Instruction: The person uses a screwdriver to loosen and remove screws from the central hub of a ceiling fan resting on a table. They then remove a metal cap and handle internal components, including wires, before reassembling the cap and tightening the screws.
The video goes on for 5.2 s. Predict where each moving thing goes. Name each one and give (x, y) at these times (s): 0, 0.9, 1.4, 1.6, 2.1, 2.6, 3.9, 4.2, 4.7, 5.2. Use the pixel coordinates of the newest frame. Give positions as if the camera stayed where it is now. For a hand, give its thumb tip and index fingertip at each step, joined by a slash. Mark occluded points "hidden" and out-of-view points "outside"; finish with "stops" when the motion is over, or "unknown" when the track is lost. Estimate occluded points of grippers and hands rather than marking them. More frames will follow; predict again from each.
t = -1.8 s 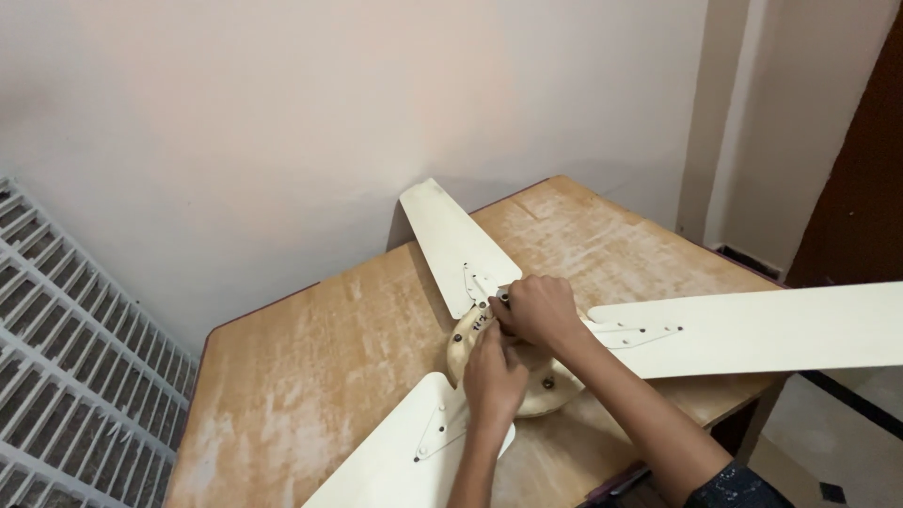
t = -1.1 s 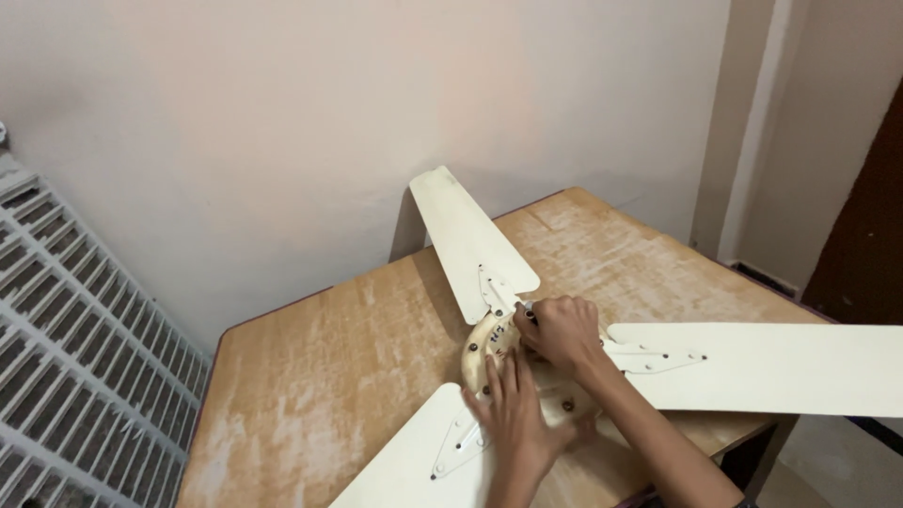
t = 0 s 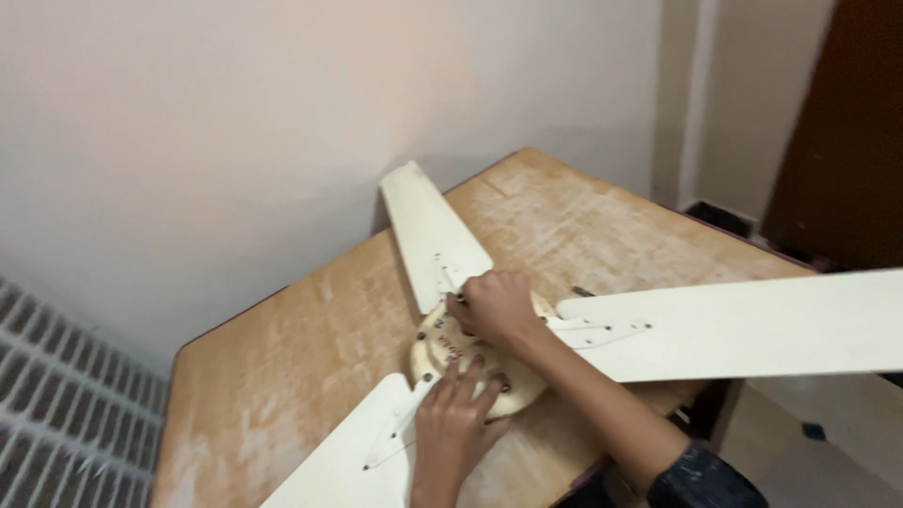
black-handled screwdriver: (583, 292) (583, 292) (583, 292) (584, 291) (587, 289) (544, 213) (510, 347) stops
silver cylindrical capacitor with wires: hidden hidden hidden (484, 313) (476, 307) (478, 303) (471, 298) (470, 298) (441, 309) (442, 314)
left hand: (504, 424)/(497, 382) (464, 333)/(456, 315) (456, 338)/(455, 315) (459, 340)/(447, 322) (464, 338)/(445, 318) (462, 333)/(448, 315) (462, 331)/(447, 313) (464, 334)/(447, 318) (474, 328)/(462, 327) (451, 310)/(444, 297)
right hand: (448, 299)/(476, 310) (461, 308)/(456, 302) (457, 312)/(465, 307) (480, 280)/(485, 277) (590, 294)/(596, 283) (545, 219)/(543, 215) (513, 367)/(504, 339) (514, 366)/(508, 339) (524, 355)/(521, 328) (532, 364)/(516, 327)

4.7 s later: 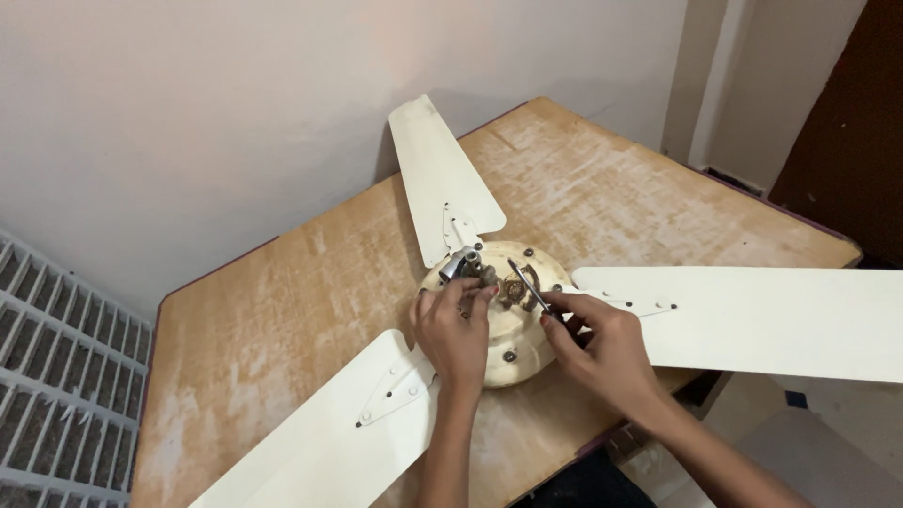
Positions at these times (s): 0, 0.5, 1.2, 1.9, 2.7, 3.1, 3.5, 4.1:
black-handled screwdriver: (543, 303) (543, 305) (552, 302) (585, 233) (582, 243) stops
left hand: (491, 287)/(478, 285) (469, 267)/(462, 252) (463, 267)/(439, 241) (593, 310)/(586, 303) (465, 285)/(448, 259) (460, 276)/(451, 265) (452, 281)/(451, 275) (456, 284)/(454, 275)
right hand: (548, 320)/(546, 291) (555, 330)/(539, 290) (557, 318)/(547, 286) (600, 238)/(586, 220) (556, 219)/(565, 210) (470, 253)/(460, 241) (486, 250)/(471, 237) (476, 280)/(471, 267)

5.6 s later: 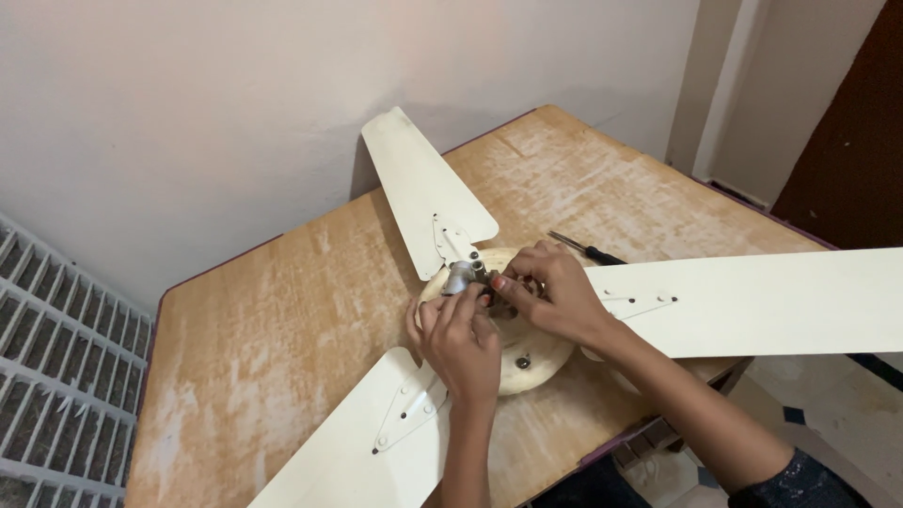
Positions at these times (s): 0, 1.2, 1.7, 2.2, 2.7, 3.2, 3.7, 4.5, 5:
silver cylindrical capacitor with wires: (457, 279) (456, 277) (455, 276) (462, 278) hidden hidden hidden (464, 282) (475, 299)
left hand: (476, 311)/(477, 284) (475, 299)/(468, 291) (463, 293)/(458, 278) (466, 266)/(470, 254) (464, 267)/(473, 256) (470, 267)/(478, 254) (467, 266)/(472, 250) (456, 269)/(468, 251) (453, 274)/(482, 251)
right hand: (500, 286)/(508, 290) (504, 295)/(501, 291) (487, 310)/(490, 288) (489, 308)/(488, 289) (488, 302)/(483, 294) (486, 310)/(485, 294) (484, 309)/(487, 295) (487, 299)/(486, 294) (503, 287)/(493, 277)

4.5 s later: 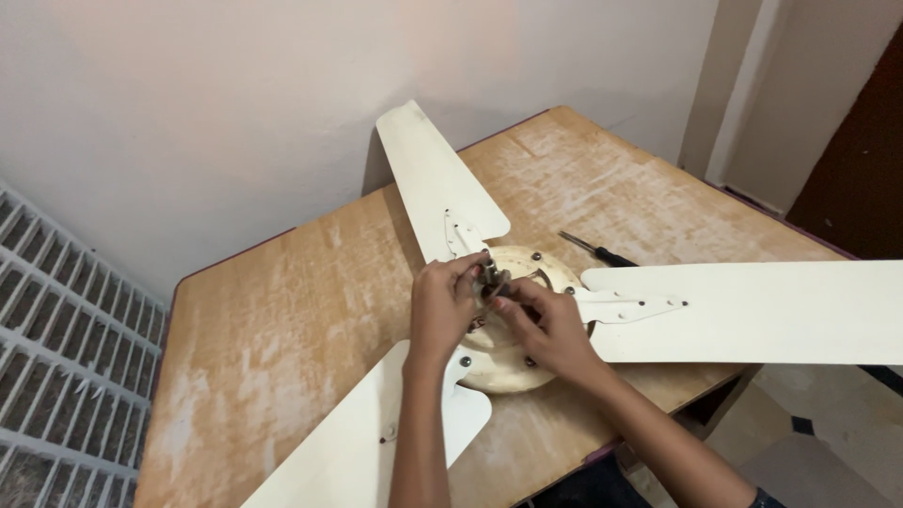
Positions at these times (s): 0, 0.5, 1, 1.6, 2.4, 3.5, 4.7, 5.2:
silver cylindrical capacitor with wires: (476, 286) (486, 305) (491, 310) (488, 309) (490, 301) (490, 314) (499, 316) (498, 317)
left hand: (469, 273)/(481, 255) (465, 278)/(495, 255) (478, 272)/(489, 260) (487, 272)/(492, 266) (480, 276)/(492, 262) (481, 277)/(489, 271) (492, 286)/(493, 286) (487, 289)/(497, 276)
right hand: (499, 303)/(497, 299) (515, 292)/(505, 282) (512, 293)/(509, 290) (500, 295)/(512, 285) (496, 299)/(510, 291) (501, 301)/(506, 293) (515, 297)/(510, 282) (506, 298)/(505, 286)

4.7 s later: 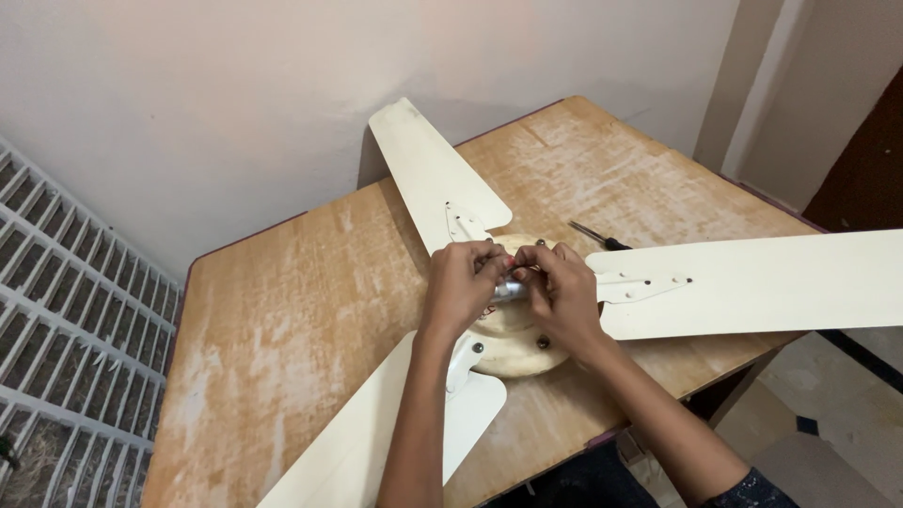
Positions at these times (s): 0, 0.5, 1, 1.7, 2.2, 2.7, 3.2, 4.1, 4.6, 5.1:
silver cylindrical capacitor with wires: (509, 288) (508, 289) (498, 290) (497, 287) (493, 287) (490, 285) (487, 285) (487, 287) (490, 285) (502, 278)
left hand: (503, 259)/(504, 260) (499, 261)/(509, 249) (491, 273)/(482, 263) (480, 300)/(491, 267) (478, 303)/(490, 268) (474, 287)/(477, 264) (476, 280)/(477, 270) (480, 282)/(480, 275) (481, 280)/(481, 273) (520, 257)/(512, 251)
right hand: (525, 271)/(520, 256) (516, 271)/(516, 260) (516, 271)/(518, 264) (522, 289)/(519, 265) (514, 289)/(520, 262) (519, 303)/(509, 272) (514, 304)/(507, 273) (505, 307)/(506, 270) (511, 296)/(520, 267) (538, 262)/(538, 251)

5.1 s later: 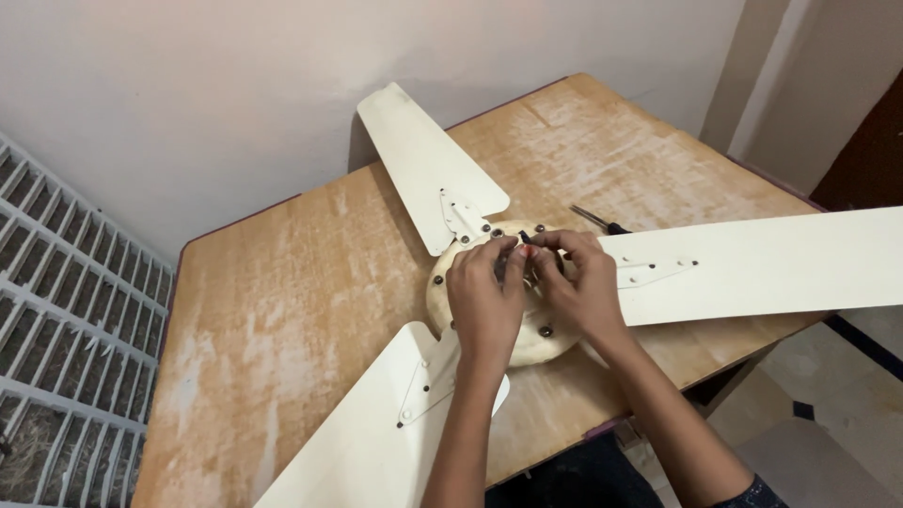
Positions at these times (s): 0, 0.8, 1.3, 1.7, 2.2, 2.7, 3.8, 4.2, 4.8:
left hand: (519, 247)/(512, 240) (514, 247)/(507, 245) (514, 259)/(515, 251) (521, 256)/(521, 255) (481, 256)/(477, 224) (502, 266)/(492, 243) (485, 237)/(498, 228) (485, 236)/(493, 235) (488, 239)/(491, 234)
right hand: (538, 252)/(539, 240) (527, 269)/(526, 248) (524, 271)/(520, 256) (525, 272)/(517, 257) (530, 254)/(522, 250) (522, 252)/(524, 246) (528, 250)/(527, 239) (524, 259)/(522, 243) (522, 252)/(524, 241)

